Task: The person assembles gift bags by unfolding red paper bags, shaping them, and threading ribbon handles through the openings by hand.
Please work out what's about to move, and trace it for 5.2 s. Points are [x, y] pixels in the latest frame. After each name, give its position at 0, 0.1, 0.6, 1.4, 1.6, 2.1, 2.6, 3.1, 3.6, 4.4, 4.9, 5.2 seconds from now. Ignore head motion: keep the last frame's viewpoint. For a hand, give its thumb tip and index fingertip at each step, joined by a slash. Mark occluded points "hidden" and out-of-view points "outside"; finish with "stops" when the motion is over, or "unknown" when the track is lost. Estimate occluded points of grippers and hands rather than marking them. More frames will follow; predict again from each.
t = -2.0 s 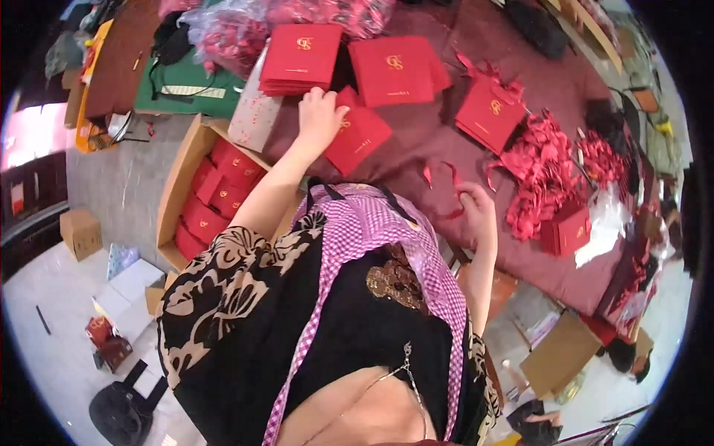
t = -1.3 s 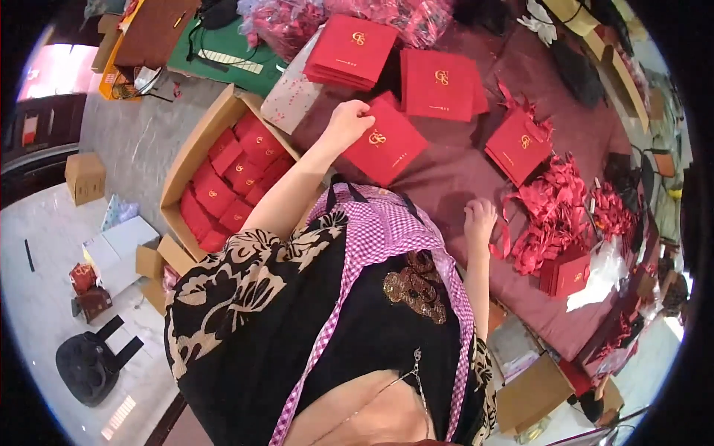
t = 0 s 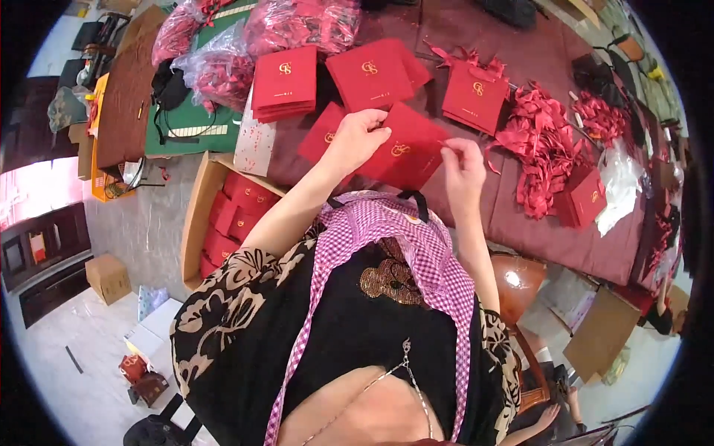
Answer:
red paper gift bag with gold logo: [404, 148] [405, 148] [410, 150] [412, 151] [412, 152] [411, 157] [424, 154] [430, 171] [429, 168] [402, 177] [407, 155] [421, 161]
red satin ribbon: [443, 146] [423, 136] [413, 135] hidden hidden hidden hidden hidden hidden [397, 140] [419, 129] [426, 125]
left hand: [389, 132]/[389, 119] [393, 129]/[394, 116] [400, 135]/[405, 119] [404, 137]/[412, 126] [404, 139]/[409, 125] [406, 142]/[411, 127] [420, 156]/[423, 148] [429, 163]/[422, 156] [424, 163]/[420, 156] [370, 110]/[374, 113] [372, 126]/[374, 120] [384, 142]/[387, 136]
right hand: [445, 151]/[450, 146] [427, 143]/[432, 139] [418, 142]/[425, 138] [422, 141]/[429, 139] [421, 142]/[429, 141] [422, 148]/[430, 147] [430, 144]/[432, 143] [438, 150]/[437, 160] [442, 152]/[435, 139] [433, 176]/[431, 169] [444, 135]/[443, 126] [443, 127]/[437, 121]

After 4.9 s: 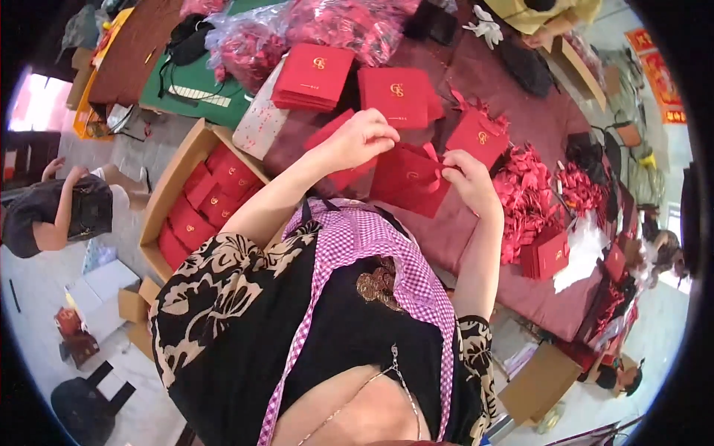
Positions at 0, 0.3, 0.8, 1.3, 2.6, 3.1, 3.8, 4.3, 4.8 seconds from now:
red paper gift bag with gold logo: [409, 180] [418, 189] [401, 172] [400, 176] [431, 198] [442, 184] [440, 177] [437, 176] [434, 187]
red satin ribbon: [428, 159] [432, 158] [410, 155] [407, 150] [448, 161] [457, 151] [467, 159] [469, 152] [460, 153]
left hand: [389, 145]/[392, 140] [391, 162]/[394, 157] [377, 157]/[378, 156] [385, 167]/[380, 166] [414, 194]/[418, 181] [420, 171]/[418, 165] [417, 168]/[433, 156] [417, 172]/[432, 157] [418, 180]/[432, 163]
right hand: [448, 171]/[449, 163] [446, 164]/[443, 157] [412, 200]/[405, 188] [410, 185]/[412, 181] [444, 180]/[449, 175] [475, 181]/[478, 178] [444, 190]/[452, 184] [443, 176]/[451, 173] [440, 179]/[445, 178]

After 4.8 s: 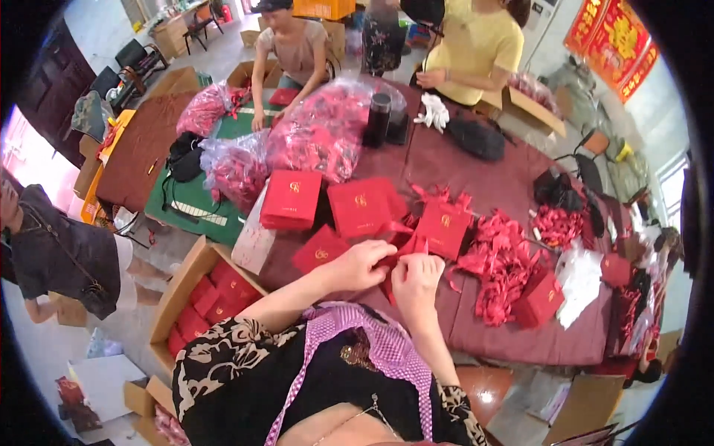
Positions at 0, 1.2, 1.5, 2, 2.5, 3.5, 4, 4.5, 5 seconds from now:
red paper gift bag with gold logo: [399, 271] [394, 279] [396, 278] [400, 279] [390, 281] [393, 288] [396, 287] [384, 290] [385, 280]
red satin ribbon: [415, 237] [409, 246] [410, 250] [401, 254] [406, 257] [413, 258] [390, 275] [383, 260] [402, 257]
left hand: [385, 268]/[394, 252] [387, 273]/[394, 267] [384, 279]/[388, 274] [382, 286]/[386, 282] [370, 283]/[374, 279] [387, 284]/[386, 280] [386, 253]/[384, 252] [365, 227]/[372, 229] [376, 262]/[385, 265]
right hand: [404, 263]/[406, 261] [397, 279]/[397, 277] [407, 276]/[419, 272] [413, 271]/[424, 267] [411, 295]/[410, 295] [407, 291]/[402, 289] [407, 304]/[403, 301] [402, 291]/[400, 286] [412, 276]/[420, 264]

